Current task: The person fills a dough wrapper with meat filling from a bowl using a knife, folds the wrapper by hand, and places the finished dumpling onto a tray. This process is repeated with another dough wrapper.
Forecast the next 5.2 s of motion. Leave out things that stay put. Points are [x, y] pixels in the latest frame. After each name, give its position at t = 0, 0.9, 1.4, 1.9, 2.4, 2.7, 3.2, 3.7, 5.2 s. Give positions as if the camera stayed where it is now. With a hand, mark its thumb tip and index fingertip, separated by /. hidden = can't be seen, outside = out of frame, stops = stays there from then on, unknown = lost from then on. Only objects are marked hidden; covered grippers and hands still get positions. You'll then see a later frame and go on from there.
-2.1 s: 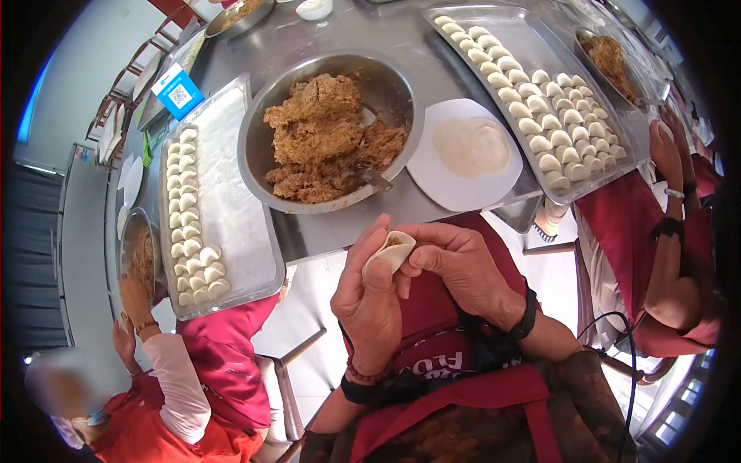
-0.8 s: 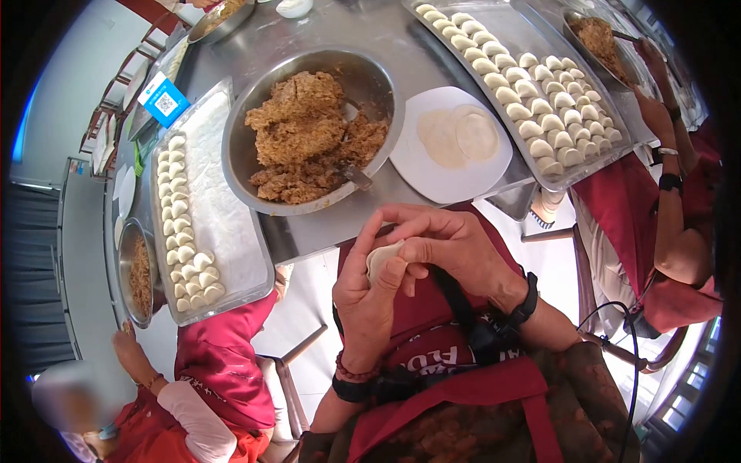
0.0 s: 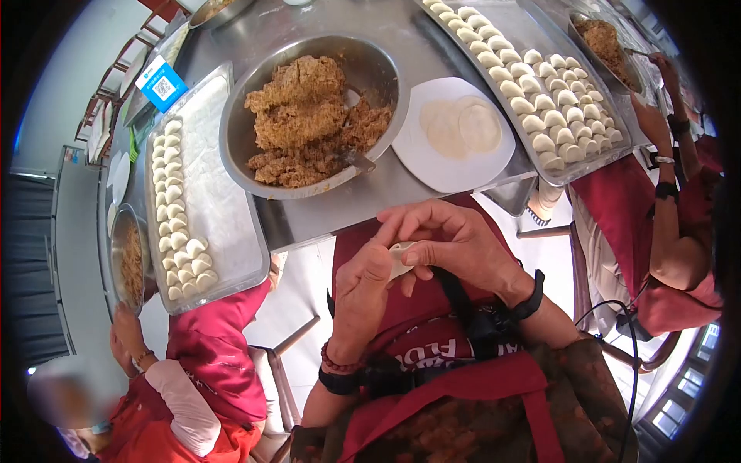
folded white dumpling: [399, 259] [391, 269] [395, 274] [392, 258] [399, 264] [400, 266] [400, 253] [406, 252] [416, 268]
left hand: [370, 250]/[403, 217] [349, 230]/[412, 232] [352, 224]/[417, 231] [342, 233]/[412, 229] [357, 223]/[414, 222] [352, 222]/[417, 227] [368, 230]/[407, 223] [380, 229]/[412, 223] [350, 229]/[415, 225]
right hand: [410, 250]/[404, 241] [410, 264]/[401, 252] [406, 276]/[390, 259] [399, 255]/[394, 242] [399, 266]/[387, 245] [399, 260]/[394, 250] [400, 250]/[398, 241] [400, 252]/[396, 236] [405, 261]/[390, 249]

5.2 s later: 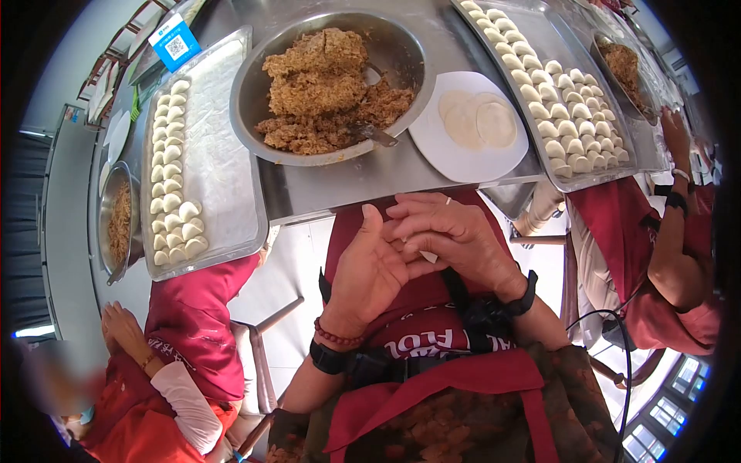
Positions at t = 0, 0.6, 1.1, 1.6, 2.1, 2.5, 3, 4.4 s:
folded white dumpling: [424, 252] [425, 252] [412, 246] [408, 233] [408, 236] [413, 242] [417, 232] [404, 248]
left hand: [360, 205]/[426, 209] [361, 207]/[422, 203] [357, 212]/[421, 206] [359, 208]/[418, 200] [386, 219]/[418, 216] [390, 224]/[415, 210] [387, 223]/[410, 203] [360, 215]/[406, 209]
right hand: [413, 243]/[400, 229] [413, 242]/[400, 230] [413, 243]/[404, 229] [416, 235]/[411, 227] [417, 237]/[406, 221] [419, 243]/[410, 228] [420, 245]/[409, 205] [412, 257]/[403, 245]

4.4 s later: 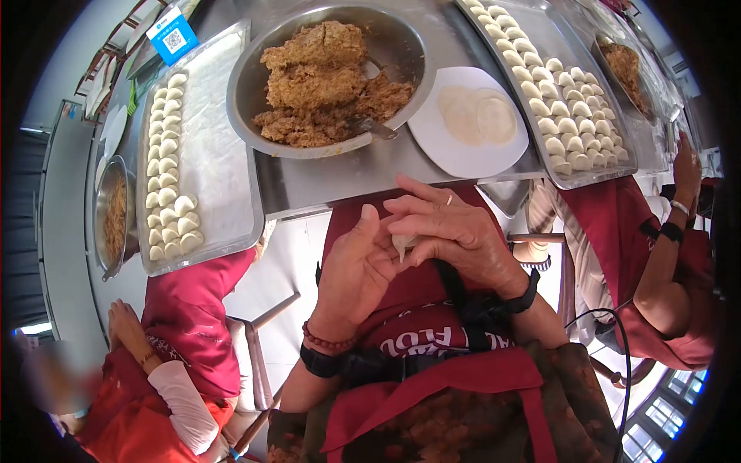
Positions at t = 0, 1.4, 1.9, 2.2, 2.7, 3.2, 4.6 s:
folded white dumpling: [403, 243] [432, 221] [535, 53] [547, 50] [540, 56] hidden [546, 50]
round dough wrapper: [494, 117] [494, 117] [494, 117] [494, 117] [494, 117] [494, 117] [417, 184]
left hand: [358, 209]/[405, 203] [383, 167]/[443, 183] [393, 134]/[404, 135] [385, 141]/[395, 136] [388, 145]/[395, 138] [397, 136]/[405, 131] [411, 185]/[426, 166]
right hand: [411, 252]/[401, 240] [452, 209]/[444, 200] [536, 36]/[531, 34] [548, 39]/[544, 38] [542, 49]/[537, 48] [544, 47]/[538, 41] [454, 151]/[437, 154]

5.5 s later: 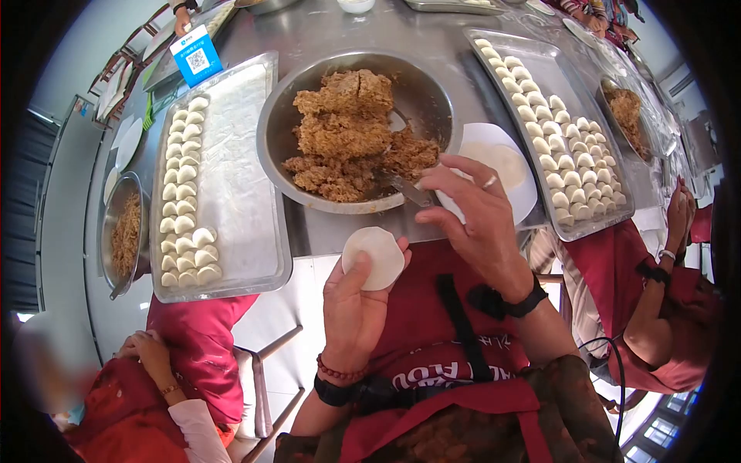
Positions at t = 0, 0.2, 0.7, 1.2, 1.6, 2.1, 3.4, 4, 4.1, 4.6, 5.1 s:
round dough wrapper: [373, 258] [371, 260] [376, 256] [373, 247] [368, 242] [365, 240] [352, 240] [354, 243] [356, 244] [353, 246] [342, 242]
flat metal knife: [410, 191] [401, 186] [409, 164] [411, 174] [420, 177] [417, 157] [381, 238] [419, 240] [419, 247] [398, 275] [384, 199]
left hand: [361, 253]/[373, 235] [358, 253]/[371, 237] [359, 244]/[373, 228] [350, 232]/[370, 217] [338, 225]/[359, 205] [330, 225]/[353, 200] [306, 224]/[345, 198] [312, 231]/[345, 211] [314, 233]/[346, 213] [312, 233]/[346, 216] [295, 228]/[330, 206]
right hand: [423, 211]/[432, 184] [408, 205]/[412, 182] [427, 162]/[426, 151] [430, 173]/[427, 170] [444, 159]/[434, 163] [458, 143]/[440, 151] [422, 279]/[416, 260] [461, 272]/[455, 251] [451, 277]/[446, 258] [440, 313]/[437, 295] [421, 208]/[408, 194]

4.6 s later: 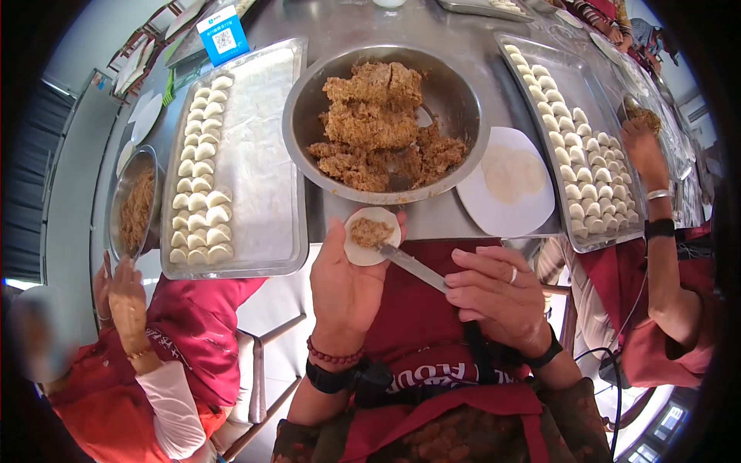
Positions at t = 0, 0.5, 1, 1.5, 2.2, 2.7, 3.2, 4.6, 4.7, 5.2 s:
round dough wrapper: [372, 236] [361, 230] [358, 225] [351, 222] [348, 224] [354, 226] [349, 234] [381, 245] [386, 246] [413, 256]
flat metal knife: [417, 269] [410, 192] [412, 177] [400, 183] [410, 191] [418, 222] [391, 258] [425, 181] [416, 180] [427, 186]
left hand: [333, 219]/[369, 205] [316, 213]/[353, 194] [311, 210]/[345, 187] [307, 206]/[342, 184] [304, 209]/[339, 187] [307, 211]/[344, 189] [305, 220]/[345, 207] [333, 228]/[382, 218] [340, 228]/[385, 217] [363, 233]/[415, 225]
right hand: [456, 311]/[455, 292] [447, 204]/[435, 188] [455, 189]/[442, 176] [432, 186]/[421, 177] [466, 196]/[447, 186] [451, 239]/[443, 225] [431, 301]/[424, 288] [444, 206]/[445, 190] [435, 200]/[435, 183] [457, 264]/[460, 243]

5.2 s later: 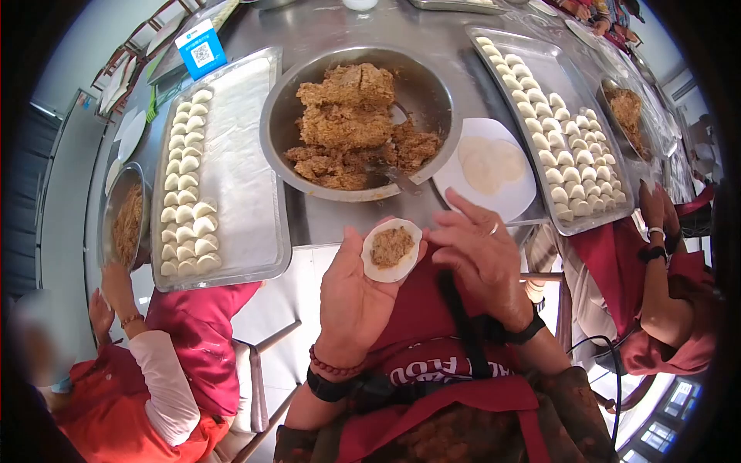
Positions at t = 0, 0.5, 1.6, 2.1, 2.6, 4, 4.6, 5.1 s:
round dough wrapper: [391, 250] [420, 251] [424, 252] [431, 253] [429, 266] [433, 288] [425, 283] [415, 278]
left hand: [341, 231]/[392, 219] [414, 249]/[425, 227] [416, 261]/[416, 222] [428, 264]/[422, 223] [440, 269]/[435, 237] [417, 263]/[444, 252] [394, 253]/[442, 261] [379, 242]/[446, 249]
right hand: [437, 255]/[436, 233] [438, 272]/[438, 262] [448, 254]/[431, 233] [456, 249]/[444, 237] [455, 257]/[450, 241] [448, 279]/[442, 271] [435, 286]/[431, 270] [432, 280]/[429, 267]

